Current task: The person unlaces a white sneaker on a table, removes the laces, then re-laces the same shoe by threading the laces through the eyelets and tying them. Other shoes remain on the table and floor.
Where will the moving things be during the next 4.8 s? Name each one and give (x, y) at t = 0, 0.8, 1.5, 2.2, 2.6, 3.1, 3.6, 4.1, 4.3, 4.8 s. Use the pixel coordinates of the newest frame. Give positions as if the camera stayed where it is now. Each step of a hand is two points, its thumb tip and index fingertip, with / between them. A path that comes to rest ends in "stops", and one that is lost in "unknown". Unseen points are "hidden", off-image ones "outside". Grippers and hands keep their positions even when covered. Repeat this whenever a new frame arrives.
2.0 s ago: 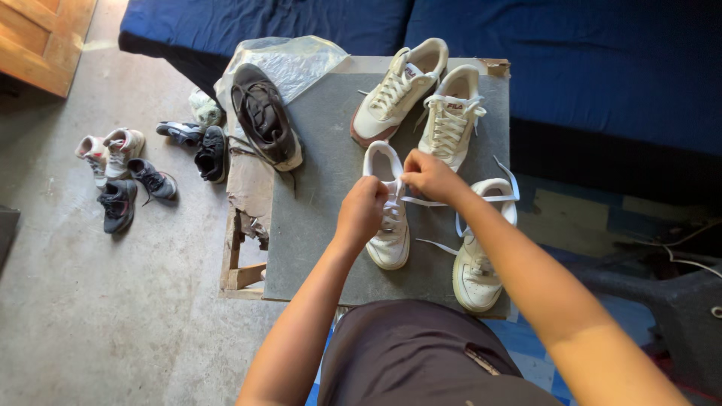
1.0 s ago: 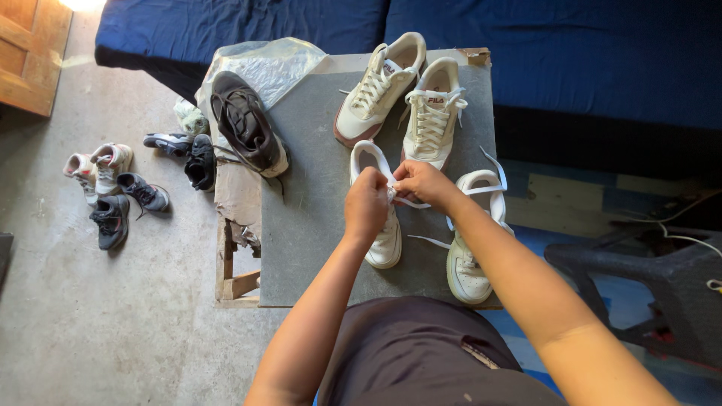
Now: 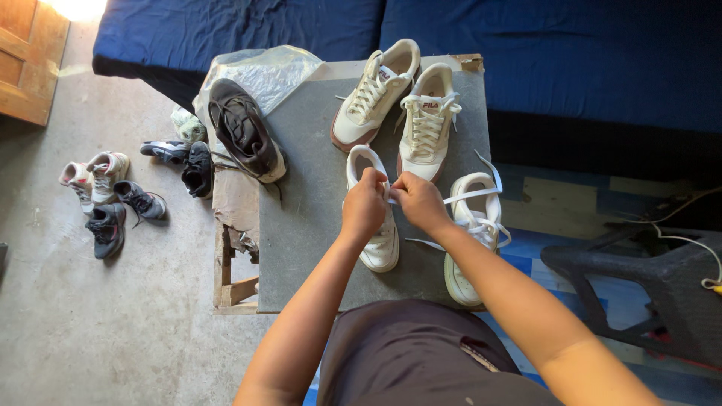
white shoelace: (387, 200) (390, 194) (375, 205) (372, 201) (344, 202) (361, 216) (371, 221) stops
left hand: (381, 183)/(381, 179) (380, 184)/(378, 177) (372, 190)/(366, 188) (360, 184)/(354, 183) (274, 170)/(279, 173) (361, 210)/(340, 194) (357, 212)/(357, 213) (349, 211)/(358, 199) (350, 209)/(353, 207) (357, 216)/(358, 210)
right hand: (392, 192)/(396, 190) (404, 200)/(401, 181) (386, 188)/(378, 182) (385, 189)/(382, 188) (382, 191)/(379, 188) (363, 202)/(369, 197) (370, 196)/(369, 197) (377, 202)/(369, 200) (377, 203)/(369, 201) (372, 171)/(373, 202)

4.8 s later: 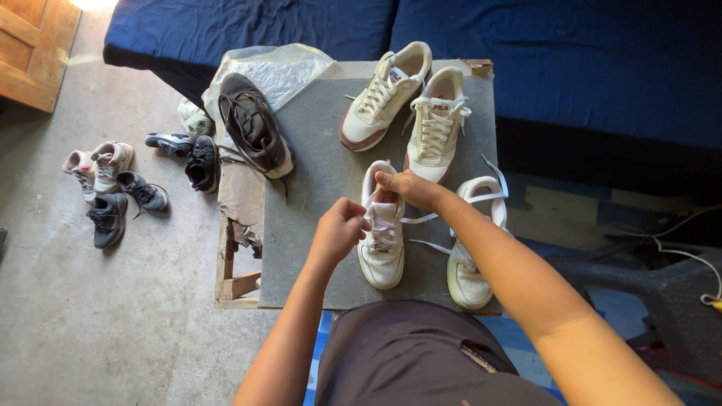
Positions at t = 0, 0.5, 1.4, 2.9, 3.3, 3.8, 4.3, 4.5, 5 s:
left hand: (362, 218)/(363, 212) (371, 192)/(361, 194) (367, 210)/(365, 209) (382, 205)/(374, 198) (376, 206)/(377, 187) (380, 206)/(375, 203) (371, 210)/(377, 202) (370, 216)/(371, 208) (374, 212)/(372, 210)
right hand: (379, 174)/(378, 205) (378, 179)/(374, 199) (387, 205)/(378, 204) (392, 203)/(378, 202) (404, 205)/(400, 192) (389, 215)/(396, 208) (392, 213)/(395, 210) (392, 215)/(383, 208) (388, 216)/(390, 213)

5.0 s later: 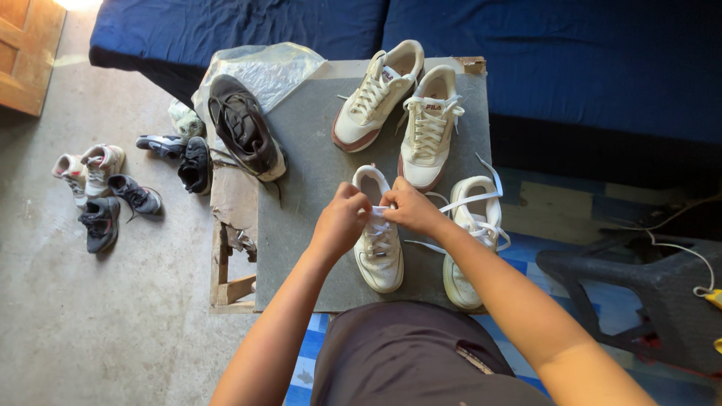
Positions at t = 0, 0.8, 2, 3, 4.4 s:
left hand: (369, 212)/(367, 209) (371, 212)/(368, 209) (370, 221)/(368, 223) (380, 218)/(365, 222) (372, 219)/(361, 223)

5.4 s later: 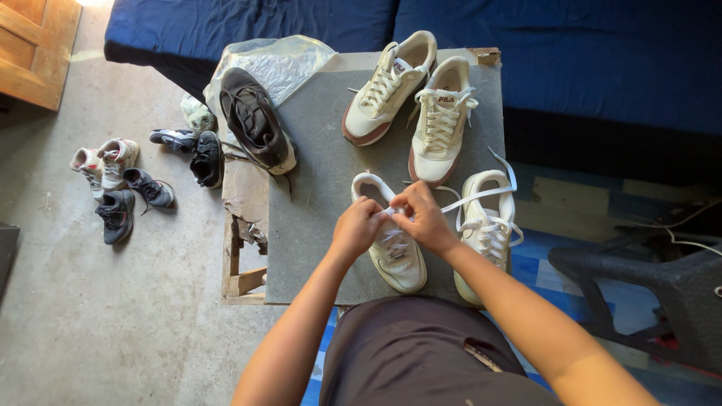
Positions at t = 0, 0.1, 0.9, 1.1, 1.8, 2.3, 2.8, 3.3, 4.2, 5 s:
white shoelace: (393, 219) (391, 219) (390, 220) (390, 219) (389, 221) (389, 220) (392, 218) (397, 218) (394, 217) (419, 198)
right hand: (394, 214)/(393, 205) (397, 213)/(393, 204) (397, 213)/(395, 206) (396, 214)/(396, 209) (389, 214)/(394, 209) (392, 215)/(395, 210) (396, 219)/(390, 214) (393, 216)/(396, 203) (398, 217)/(397, 210) (526, 134)/(529, 142)

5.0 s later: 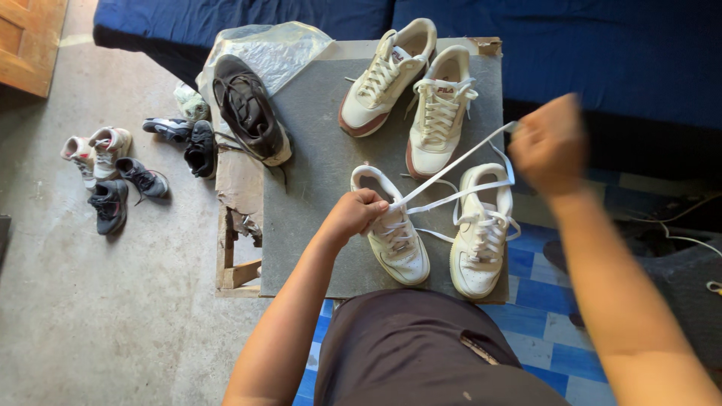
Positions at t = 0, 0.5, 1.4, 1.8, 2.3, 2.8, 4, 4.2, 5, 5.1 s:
white shoelace: (420, 192) (419, 199) (404, 205) (402, 209) (394, 212) (391, 214) (399, 212) stops
left hand: (386, 203)/(384, 211) (386, 202)/(385, 207) (382, 230)/(386, 219) (386, 234)/(382, 229) (378, 228)/(369, 224) (379, 217)/(373, 221) (378, 213)/(377, 207) (380, 212)/(379, 204) (381, 211)/(375, 212) (381, 213)/(377, 213)
right hand: (532, 129)/(534, 137) (472, 183)/(464, 167) (408, 227)/(405, 217) (415, 219)/(416, 211) (402, 229)/(401, 220) (380, 213)/(376, 205) (409, 207)/(414, 207) (407, 202)/(411, 208) (402, 204)/(410, 203) (402, 200)/(409, 202)

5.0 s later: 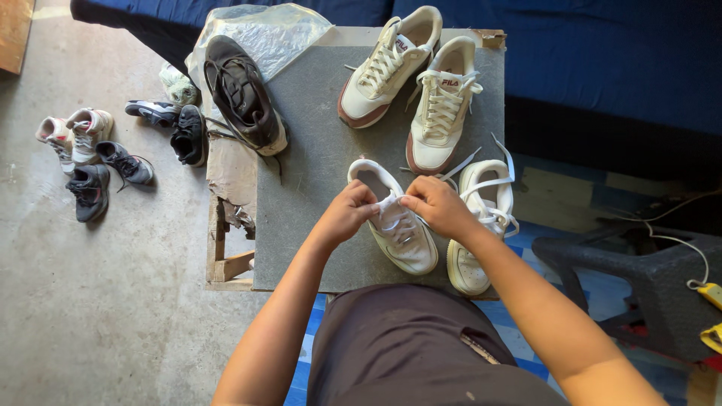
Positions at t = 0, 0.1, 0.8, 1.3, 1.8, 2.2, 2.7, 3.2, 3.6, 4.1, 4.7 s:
left hand: (380, 208)/(374, 208) (379, 210)/(376, 210) (382, 199)/(379, 197) (385, 202)/(377, 200) (387, 203)/(377, 199) (397, 221)/(394, 215) (398, 210)/(393, 216) (385, 204)/(389, 202) (376, 201)/(372, 189) (366, 202)/(367, 195) (372, 203)/(365, 190)
right hand: (402, 201)/(409, 201) (402, 198)/(409, 200) (407, 213)/(409, 202) (413, 198)/(421, 198) (418, 202)/(416, 194) (407, 201)/(412, 197) (406, 200)/(407, 206) (421, 201)/(419, 210) (395, 203)/(402, 178) (404, 195)/(392, 188) (384, 209)/(387, 205)

